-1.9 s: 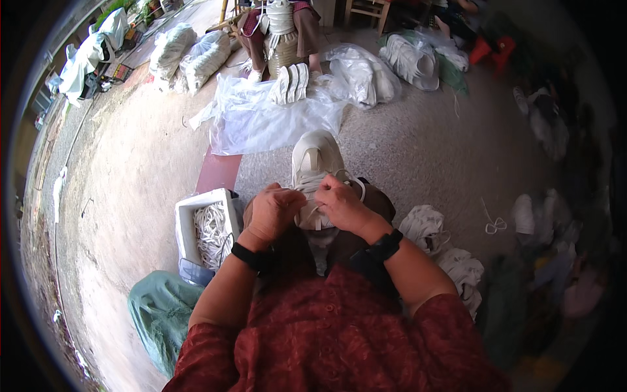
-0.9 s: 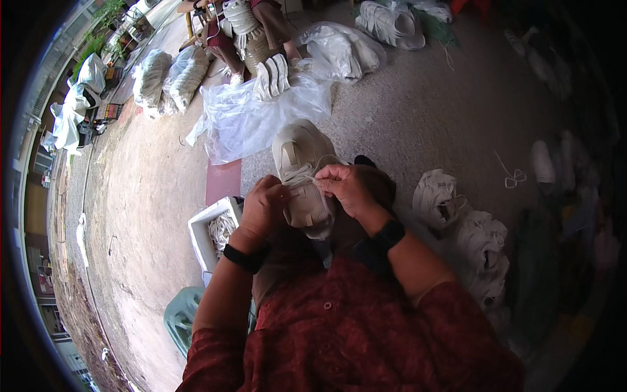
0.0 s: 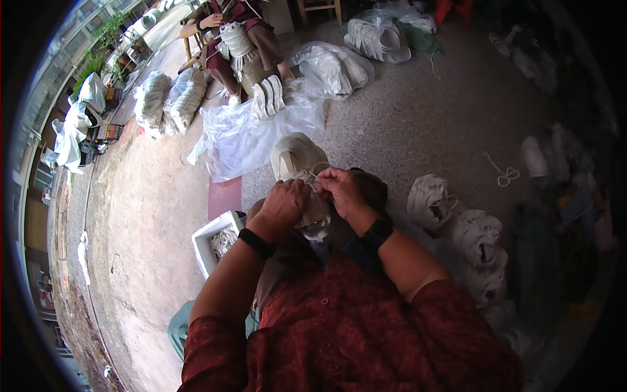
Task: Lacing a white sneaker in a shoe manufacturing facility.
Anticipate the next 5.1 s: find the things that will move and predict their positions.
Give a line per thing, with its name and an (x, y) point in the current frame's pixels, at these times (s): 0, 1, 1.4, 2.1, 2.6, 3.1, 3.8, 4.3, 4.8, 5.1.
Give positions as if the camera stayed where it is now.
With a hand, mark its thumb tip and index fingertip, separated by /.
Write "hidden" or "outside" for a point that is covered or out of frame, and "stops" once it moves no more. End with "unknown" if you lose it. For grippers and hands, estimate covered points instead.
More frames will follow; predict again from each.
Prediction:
white shoelace: (308, 178) (293, 188) (293, 184) (294, 185) (298, 190) stops
left hand: (303, 200)/(305, 195) (317, 252)/(320, 245) (287, 206)/(284, 202) (272, 199)/(272, 198) (227, 207)/(227, 215) (258, 213)/(252, 204) (284, 189)/(286, 191) (280, 193)/(282, 198) (254, 206)/(249, 209) (262, 221)/(260, 224)
right hand: (318, 179)/(317, 180) (307, 196)/(307, 194) (307, 194)/(305, 194) (308, 201)/(305, 196) (355, 174)/(356, 178) (346, 181)/(348, 176) (309, 177)/(313, 184) (311, 178)/(319, 186) (360, 178)/(360, 168) (370, 188)/(370, 182)

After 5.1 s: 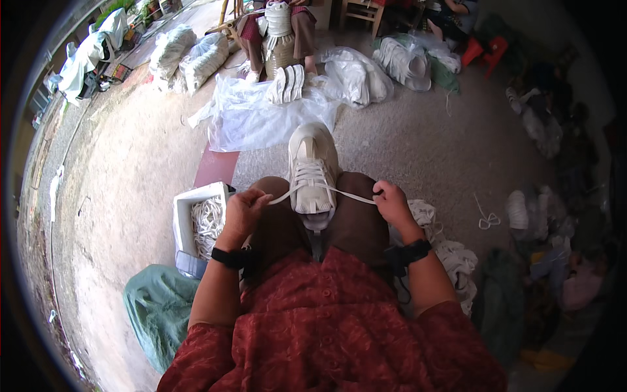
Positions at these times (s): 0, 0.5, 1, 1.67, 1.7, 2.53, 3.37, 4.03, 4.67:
left hand: (266, 197)/(262, 200) (204, 206)/(205, 203) (153, 246)/(153, 247) (289, 202)/(287, 205) (290, 194)/(288, 197) (291, 186)/(290, 189) (291, 187)/(290, 190) (292, 190)/(291, 192) (295, 183)/(295, 187)
right hand: (376, 195)/(377, 189) (378, 189)/(380, 190) (472, 221)/(472, 220) (333, 189)/(340, 189) (332, 186)/(340, 186) (332, 177)/(332, 181) (328, 184)/(330, 182) (334, 186)/(334, 184) (309, 191)/(308, 188)

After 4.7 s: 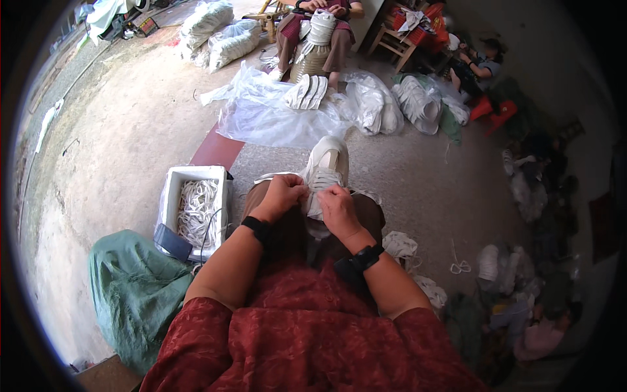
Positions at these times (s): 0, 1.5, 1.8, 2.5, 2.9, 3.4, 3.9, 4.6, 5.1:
left hand: (306, 188)/(305, 193) (309, 194)/(307, 193) (318, 202)/(315, 201) (238, 197)/(242, 194) (304, 185)/(301, 184) (312, 185)/(308, 195) (255, 199)/(250, 201) (147, 208)/(147, 209) (298, 213)/(295, 213)
right hand: (320, 199)/(319, 196) (343, 239)/(341, 246) (358, 218)/(355, 227) (360, 210)/(363, 204) (337, 194)/(337, 197) (334, 189)/(336, 194) (365, 217)/(368, 218) (453, 243)/(454, 245) (342, 207)/(348, 210)

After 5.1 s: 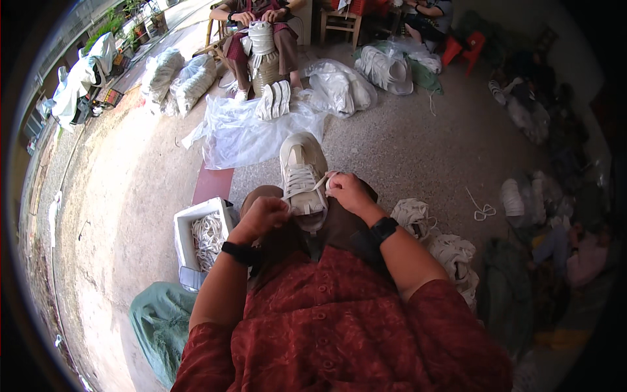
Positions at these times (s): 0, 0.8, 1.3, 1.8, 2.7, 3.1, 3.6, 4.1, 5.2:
left hand: (286, 215)/(284, 216) (283, 197)/(282, 199) (282, 196)/(282, 199) (285, 193)/(287, 197) (295, 198)/(290, 198) (287, 199)/(286, 198) (307, 204)/(304, 203) (228, 230)/(226, 231) (313, 208)/(311, 210)
right hand: (328, 195)/(335, 196) (322, 185)/(329, 189) (320, 192)/(324, 190) (329, 193)/(326, 189) (295, 198)/(294, 197) (296, 204)/(297, 204) (336, 206)/(339, 214) (377, 202)/(379, 200) (323, 188)/(327, 193)

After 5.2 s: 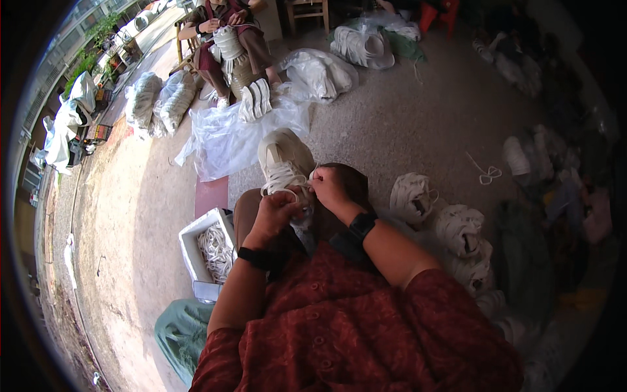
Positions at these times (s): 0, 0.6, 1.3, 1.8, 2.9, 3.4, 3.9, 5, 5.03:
left hand: (298, 205)/(297, 207) (297, 208)/(296, 210) (300, 195)/(297, 197) (274, 224)/(273, 224) (274, 195)/(274, 196) (274, 198)/(271, 197) (271, 197)/(271, 196) (282, 194)/(279, 192) (284, 195)/(280, 191)
right hand: (308, 182)/(313, 186) (309, 183)/(312, 186) (304, 195)/(310, 194) (303, 199)/(307, 197) (289, 200)/(286, 195) (288, 200)/(285, 196) (285, 199)/(282, 195) (289, 194)/(291, 195) (291, 195)/(293, 196)

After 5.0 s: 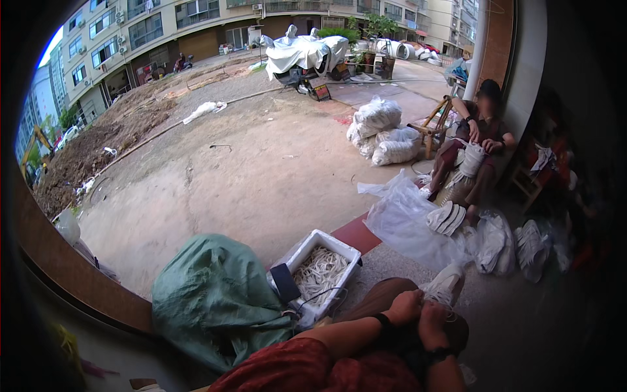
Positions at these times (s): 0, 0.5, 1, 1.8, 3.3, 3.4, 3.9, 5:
white sneaker upper: (444, 289) (433, 294) (441, 297) (437, 294) (517, 314) (518, 313) (440, 290) hidden
white shoelace: (439, 296) (429, 296) (437, 301) (434, 299) (534, 316) (536, 308) (439, 292) hidden
white sneaker upper: hidden hidden hidden hidden (435, 272) (431, 254) (408, 243) (440, 286)
left hand: (423, 303)/(422, 298) (408, 300)/(412, 286) (412, 302)/(417, 289) (412, 301)/(416, 287) (420, 276)/(426, 266) (411, 255)/(416, 245) (392, 264)/(399, 250) (426, 299)/(436, 288)
right hand: (426, 308)/(425, 309) (473, 391)/outside outside (411, 331)/(410, 326) (523, 329)/(529, 318) (517, 327)/(523, 316) (411, 318)/(412, 315) (426, 298)/(443, 291)

